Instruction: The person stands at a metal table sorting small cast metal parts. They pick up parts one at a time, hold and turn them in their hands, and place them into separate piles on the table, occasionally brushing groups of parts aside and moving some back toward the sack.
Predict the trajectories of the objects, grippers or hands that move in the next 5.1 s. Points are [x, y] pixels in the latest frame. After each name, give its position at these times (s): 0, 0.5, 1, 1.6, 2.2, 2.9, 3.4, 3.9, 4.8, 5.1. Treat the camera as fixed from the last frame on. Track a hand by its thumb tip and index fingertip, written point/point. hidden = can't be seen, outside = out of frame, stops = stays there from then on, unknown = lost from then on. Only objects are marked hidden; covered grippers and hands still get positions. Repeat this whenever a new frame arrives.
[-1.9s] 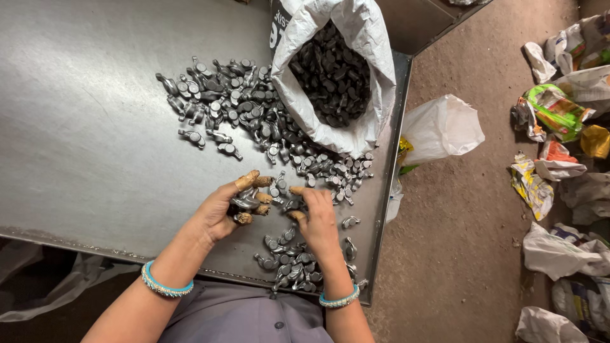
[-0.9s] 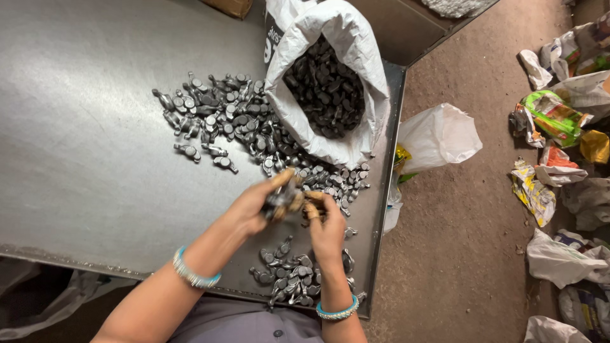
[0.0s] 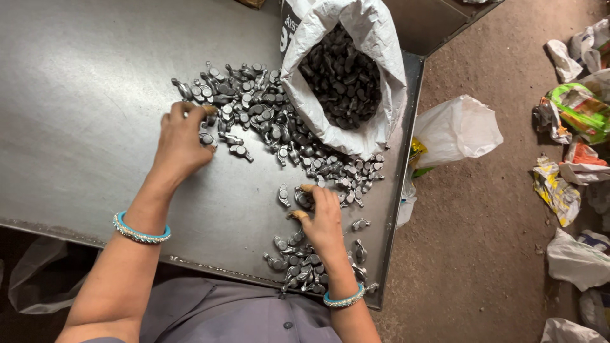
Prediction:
small cast metal part: [303, 198] [316, 203] [311, 206] hidden hidden hidden hidden hidden hidden hidden
small cast metal part: [206, 139] [241, 169] [260, 187] hidden hidden hidden hidden hidden hidden hidden
small cast metal part: [240, 152] [259, 166] [286, 177] [286, 177] [286, 177] [286, 177] [286, 177] [289, 201] [304, 203] [305, 205]
small cast metal part: [283, 195] [283, 195] [283, 195] [285, 192] [322, 202] hidden hidden hidden hidden hidden
handful of cast metal parts: hidden hidden hidden [242, 189] [270, 196] [256, 203] [262, 204] [255, 187] [271, 200] [271, 200]
left hand: [216, 147]/[215, 106] [255, 175]/[252, 149] [280, 190]/[275, 174] [266, 186]/[266, 174] [291, 189]/[289, 185] [270, 179]/[274, 179] [277, 175]/[283, 178] [278, 177]/[278, 156] [298, 210]/[296, 202] [298, 213]/[296, 206]
right hand: [298, 213]/[307, 191] [323, 207]/[316, 195] [317, 210]/[315, 197] [284, 202]/[294, 187] [331, 206]/[324, 198] [301, 203]/[303, 188] [297, 187]/[299, 172] [287, 210]/[290, 193] [316, 210]/[319, 197] [315, 212]/[320, 199]

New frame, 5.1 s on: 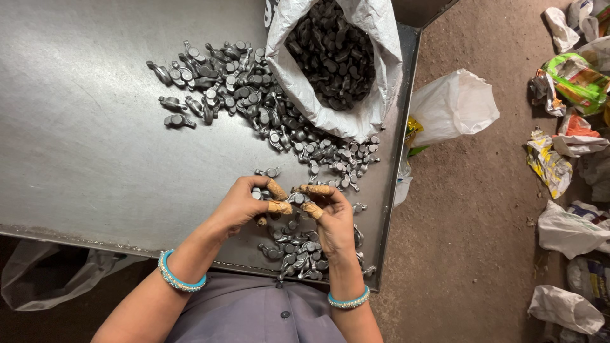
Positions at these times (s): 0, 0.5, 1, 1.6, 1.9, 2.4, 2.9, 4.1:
handful of cast metal parts: [260, 194] [233, 204] [229, 202] [269, 207] [251, 201] [255, 202] [268, 213] hidden
small cast metal part: [270, 172] [270, 172] [288, 181] hidden hidden hidden hidden hidden
small cast metal part: hidden hidden hidden hidden [312, 167] [319, 195] [326, 193] hidden
left hand: [290, 207]/[288, 199] [256, 191]/[257, 191] [248, 174]/[254, 175] [279, 168]/[294, 189] [264, 168]/[275, 182] [271, 171]/[282, 184] [282, 175]/[300, 191] [192, 140]/[167, 46]
right hand: [309, 204]/[314, 189] [295, 211]/[295, 194] [293, 184]/[294, 173] [304, 188]/[312, 178] [302, 170]/[317, 160] [327, 199]/[326, 186] [324, 207]/[330, 192] [307, 195]/[324, 174]

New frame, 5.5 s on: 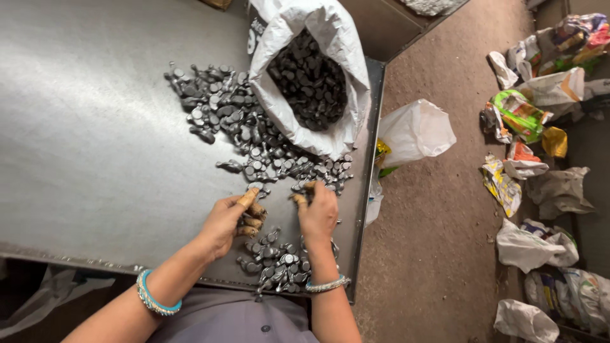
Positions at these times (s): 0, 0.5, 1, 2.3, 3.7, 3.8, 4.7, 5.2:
small cast metal part: [305, 189] [286, 224] [260, 232] hidden hidden hidden hidden hidden
small cast metal part: hidden hidden hidden [268, 186] [271, 198] [273, 203] hidden hidden
handful of cast metal parts: hidden hidden hidden [253, 224] [229, 205] [238, 206] [220, 170] [242, 182]
left hand: [258, 185]/[265, 203] [282, 227]/[285, 215] [253, 201]/[265, 214] [267, 194]/[274, 200] [258, 212]/[256, 194] [266, 213]/[265, 196] [239, 165]/[231, 143] [255, 179]/[255, 174]
right hand: [299, 197]/[309, 188] [298, 218]/[296, 206] [276, 220]/[274, 210] [299, 213]/[292, 207] [280, 199]/[280, 184] [286, 204]/[283, 192] [304, 199]/[315, 188] [309, 199]/[317, 186]

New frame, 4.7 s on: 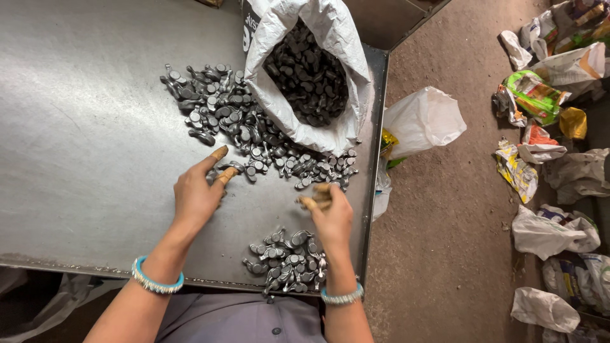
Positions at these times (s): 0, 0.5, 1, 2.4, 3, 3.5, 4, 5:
handful of cast metal parts: [215, 176] [239, 187] [247, 220] [225, 213] [257, 229] [295, 147] hidden hidden
small cast metal part: hidden hidden hidden [275, 197] [297, 206] hidden hidden hidden
left hand: [235, 171]/[226, 147] [252, 183]/[253, 178] [254, 184]/[270, 197] [229, 178]/[251, 183] [262, 194]/[279, 204] [281, 105]/[305, 115] [267, 143]/[269, 118] [263, 183]/[275, 166]
right hand: [304, 201]/[315, 189] [310, 200]/[318, 186] [283, 206]/[286, 189] [279, 205]/[284, 190] [306, 207]/[295, 201] [312, 191]/[312, 183] [283, 189]/[270, 176] [310, 214]/[309, 201]

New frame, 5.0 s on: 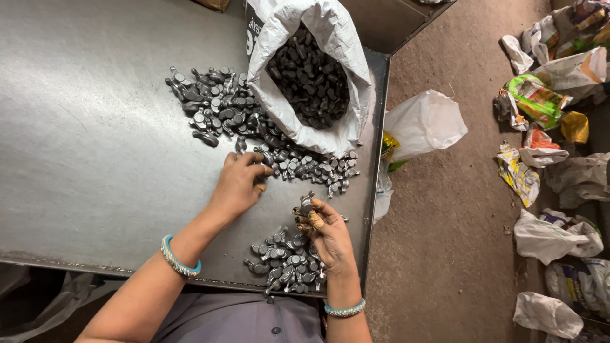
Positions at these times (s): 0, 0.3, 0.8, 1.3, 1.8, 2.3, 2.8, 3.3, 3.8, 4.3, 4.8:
handful of cast metal parts: hidden [266, 193] [232, 187] [246, 192] [233, 194] [242, 195] [248, 202] [239, 182] [253, 186] [252, 220] [232, 215]
small cast metal part: hidden hidden hidden [275, 197] [276, 203] [279, 194] [261, 193] hidden hidden hidden hidden
small cast metal part: hidden hidden hidden hidden hidden hidden hidden [270, 184] [293, 198] hidden hidden
left hand: [266, 183]/[277, 166] [276, 198]/[277, 180] [251, 179]/[251, 165] [262, 188]/[265, 176] [245, 172]/[252, 172] [258, 187]/[258, 178] [247, 168]/[264, 179] [258, 158]/[257, 137] [272, 184]/[268, 157] [252, 188]/[266, 194] [243, 187]/[256, 183]
right hand: [312, 214]/[310, 201] [304, 213]/[297, 202] [271, 200]/[297, 177] [303, 202]/[308, 189] [285, 209]/[283, 192] [284, 206]/[296, 190] [277, 195]/[280, 183] [273, 192]/[280, 175] [296, 207]/[310, 193] [281, 207]/[280, 195] [270, 195]/[278, 180]

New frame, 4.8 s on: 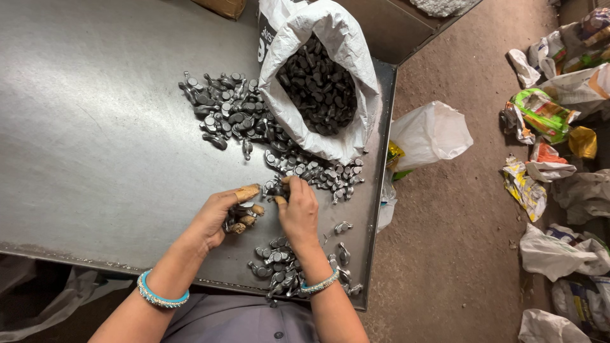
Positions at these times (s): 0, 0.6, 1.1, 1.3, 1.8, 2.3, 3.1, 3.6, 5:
handful of cast metal parts: [239, 215] [244, 218] [251, 218] [258, 219] [254, 220] [238, 212] [286, 198] hidden hidden
small cast metal part: hidden [282, 183] [292, 203] [309, 205] hidden hidden hidden hidden hidden
small cast metal part: hidden [271, 187] [271, 187] [271, 187] [274, 186] [288, 198] hidden hidden hidden
left hand: [251, 188]/[263, 185] [256, 190]/[270, 189] [264, 191]/[278, 192] [273, 193]/[286, 192] [264, 183]/[282, 195] [249, 178]/[264, 182] [297, 166]/[311, 179] [330, 147]/[330, 131] [290, 206]/[292, 201]
right hand: [277, 197]/[285, 183] [285, 201]/[287, 181] [292, 211]/[297, 199] [313, 209]/[310, 201] [287, 198]/[286, 181] [292, 200]/[295, 187] [314, 193]/[314, 188] [308, 181]/[302, 160] [303, 219]/[313, 205]

